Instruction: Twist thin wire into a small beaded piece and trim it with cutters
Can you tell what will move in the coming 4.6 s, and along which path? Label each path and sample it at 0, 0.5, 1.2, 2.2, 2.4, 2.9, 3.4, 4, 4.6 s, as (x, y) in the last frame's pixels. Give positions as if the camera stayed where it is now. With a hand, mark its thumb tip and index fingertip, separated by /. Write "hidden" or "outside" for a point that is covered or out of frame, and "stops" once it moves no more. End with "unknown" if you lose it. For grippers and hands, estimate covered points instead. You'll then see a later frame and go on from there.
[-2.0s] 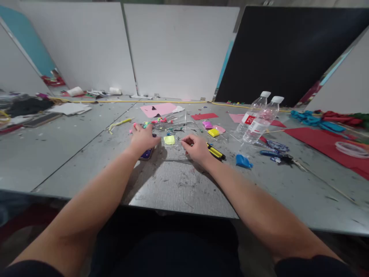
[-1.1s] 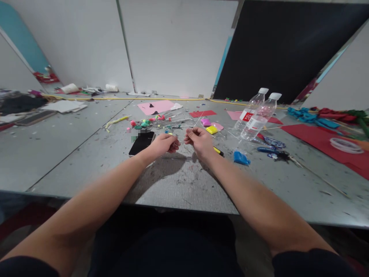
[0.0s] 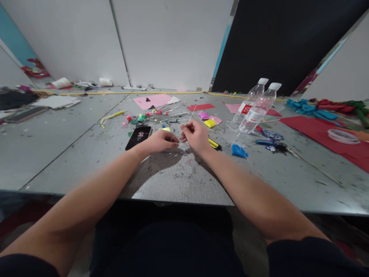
thin silver wire: (186, 131) (185, 133) (183, 133) (179, 136) stops
left hand: (178, 146)/(178, 146) (178, 143)/(177, 145) (177, 138)/(172, 143) (177, 137)/(174, 139) (177, 136)/(173, 139) (177, 135)/(174, 136) (176, 136)/(176, 133) (175, 133)/(176, 135) (175, 135)/(174, 138)

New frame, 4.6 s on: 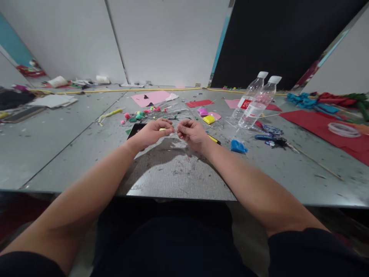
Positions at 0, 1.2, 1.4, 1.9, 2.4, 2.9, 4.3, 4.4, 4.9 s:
left hand: (174, 131)/(172, 135) (175, 131)/(174, 133) (175, 130)/(173, 135) (174, 130)/(172, 134) (173, 128)/(169, 130) (173, 128)/(169, 131) (173, 128)/(169, 127) stops
right hand: (174, 125)/(179, 126) (170, 134)/(176, 127) (170, 134)/(176, 126) (168, 133)/(175, 121) (173, 127)/(179, 123) (170, 130)/(179, 124) (171, 128)/(183, 124) stops

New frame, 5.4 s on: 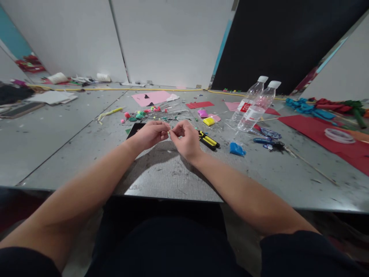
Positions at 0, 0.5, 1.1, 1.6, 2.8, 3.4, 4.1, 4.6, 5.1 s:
left hand: (170, 129)/(170, 128) (169, 127)/(167, 122) (173, 128)/(169, 127) (169, 133)/(166, 132) (167, 122)/(162, 124) (175, 132)/(170, 132) (174, 134)/(173, 136) (170, 130)/(172, 134) (166, 131)/(167, 134)
right hand: (167, 131)/(175, 132) (170, 128)/(180, 127) (172, 127)/(181, 126) (175, 125)/(177, 122) (176, 119)/(175, 122) (173, 127)/(173, 129) (173, 132)/(174, 133) (173, 131)/(170, 130) (174, 130)/(175, 133)

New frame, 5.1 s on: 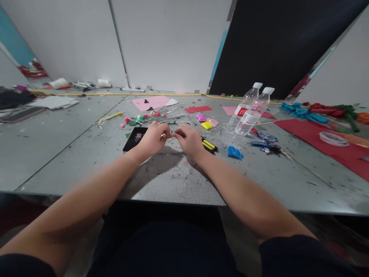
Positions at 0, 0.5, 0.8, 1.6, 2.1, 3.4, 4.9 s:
thin silver wire: (172, 135) (172, 133) (170, 129) (174, 124) (174, 123) (171, 127) (172, 126)
left hand: (166, 135)/(167, 138) (170, 133)/(164, 135) (168, 129)/(164, 130) (170, 125)/(171, 124) (168, 125)/(171, 125) (168, 127)/(169, 129) (170, 129)/(172, 127)
right hand: (173, 134)/(174, 137) (172, 133)/(174, 138) (172, 129)/(173, 133) (177, 127)/(177, 131) (176, 125)/(174, 127) (169, 129)/(171, 133) (175, 128)/(172, 129)

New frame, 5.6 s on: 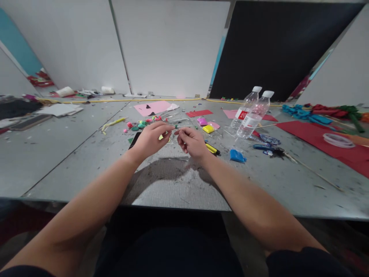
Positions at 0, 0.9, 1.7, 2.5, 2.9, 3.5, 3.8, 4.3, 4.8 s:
thin silver wire: (175, 131) (175, 135) (177, 140) (161, 139) (169, 133) (175, 136) (174, 136) (174, 137) (174, 145)
left hand: (170, 134)/(175, 131) (170, 136)/(176, 136) (175, 144)/(180, 137) (156, 113)/(155, 102) (163, 121)/(161, 108) (167, 127)/(168, 126) (173, 132)/(173, 135) (174, 133)/(174, 137) (177, 134)/(169, 143)
right hand: (176, 128)/(175, 134) (175, 137)/(173, 141) (180, 130)/(180, 138) (154, 149)/(157, 145) (167, 135)/(171, 140) (175, 132)/(180, 138) (174, 135)/(177, 140) (172, 135)/(177, 139) (170, 137)/(176, 142)

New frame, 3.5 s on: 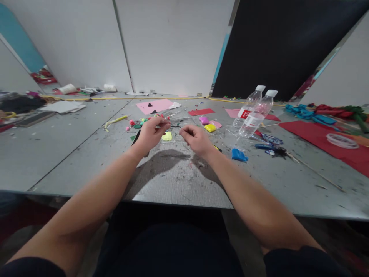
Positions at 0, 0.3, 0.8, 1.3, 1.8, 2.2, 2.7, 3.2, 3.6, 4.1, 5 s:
thin silver wire: (178, 134) (176, 134) (176, 135) (176, 144) (174, 154) (177, 146) (182, 139) (191, 139) (187, 137) (182, 139) (180, 135)
left hand: (169, 125)/(170, 125) (176, 130)/(175, 134) (176, 131)/(177, 136) (179, 132)/(171, 141) (174, 127)/(169, 130) (173, 130)/(175, 124) (173, 133)/(176, 131) (177, 138)/(179, 142) (176, 142)/(173, 148) (178, 143)/(173, 149) (179, 138)/(173, 145)
right hand: (177, 131)/(182, 136) (176, 133)/(179, 139) (175, 133)/(179, 138) (173, 135)/(178, 140) (171, 147)/(175, 151) (171, 143)/(185, 148) (180, 132)/(183, 137) (180, 130)/(181, 139) (182, 128)/(181, 136) (175, 130)/(182, 128) (179, 134)/(182, 133)

